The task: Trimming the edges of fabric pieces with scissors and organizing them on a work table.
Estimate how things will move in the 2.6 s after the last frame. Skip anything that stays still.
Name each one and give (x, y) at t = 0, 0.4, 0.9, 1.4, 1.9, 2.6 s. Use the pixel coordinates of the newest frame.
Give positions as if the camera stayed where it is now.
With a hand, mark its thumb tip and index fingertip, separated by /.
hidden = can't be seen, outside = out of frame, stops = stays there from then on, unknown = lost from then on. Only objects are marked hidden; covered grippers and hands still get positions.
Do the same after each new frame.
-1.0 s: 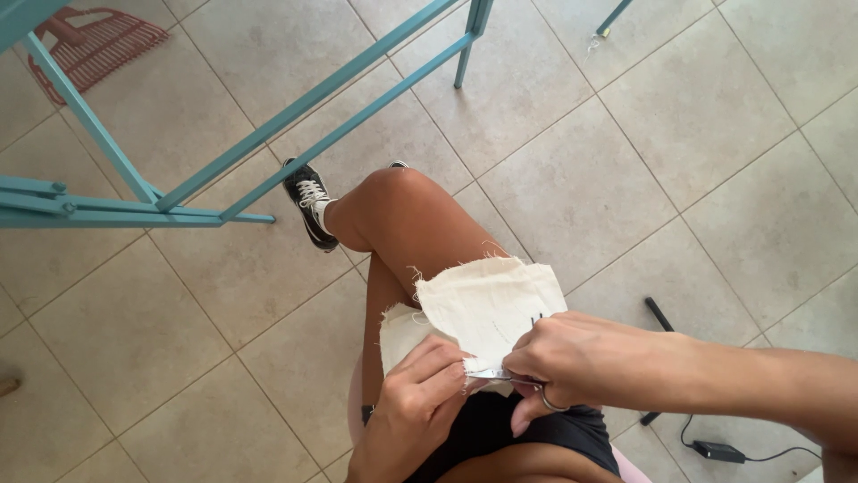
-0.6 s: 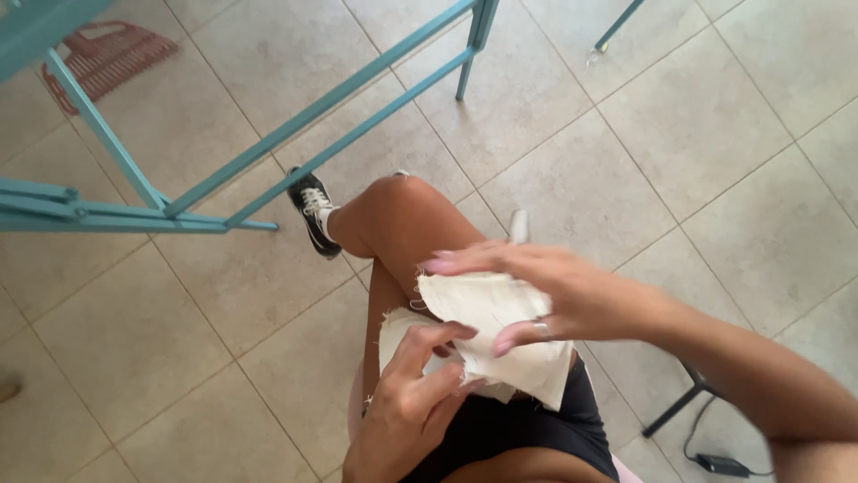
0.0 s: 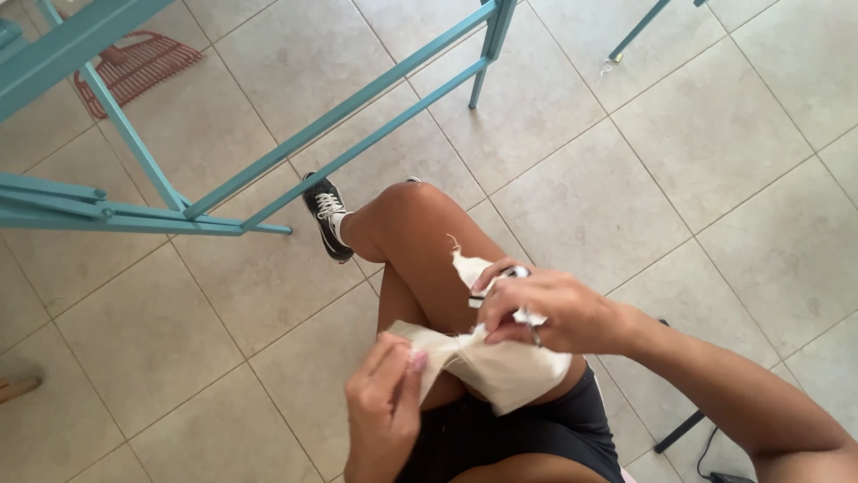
small metal scissors: (507, 295) (521, 294) (533, 205) (515, 335) (497, 300) (492, 292)
cream fabric piece: (512, 362) (498, 362) (523, 303) (480, 245) stops
cream fabric piece: (424, 352) (416, 327) (447, 333) (394, 295) (397, 278) (400, 268)
left hand: (420, 354)/(415, 378) (415, 344)/(427, 340) (461, 304)/(428, 256) (461, 279)/(458, 267) (454, 274)/(455, 275) (447, 278)/(449, 279)
right hand: (488, 339)/(492, 334) (507, 358)/(486, 297) (494, 244)/(491, 218) (490, 358)/(488, 344) (481, 318)/(481, 330) (471, 314)/(476, 321)

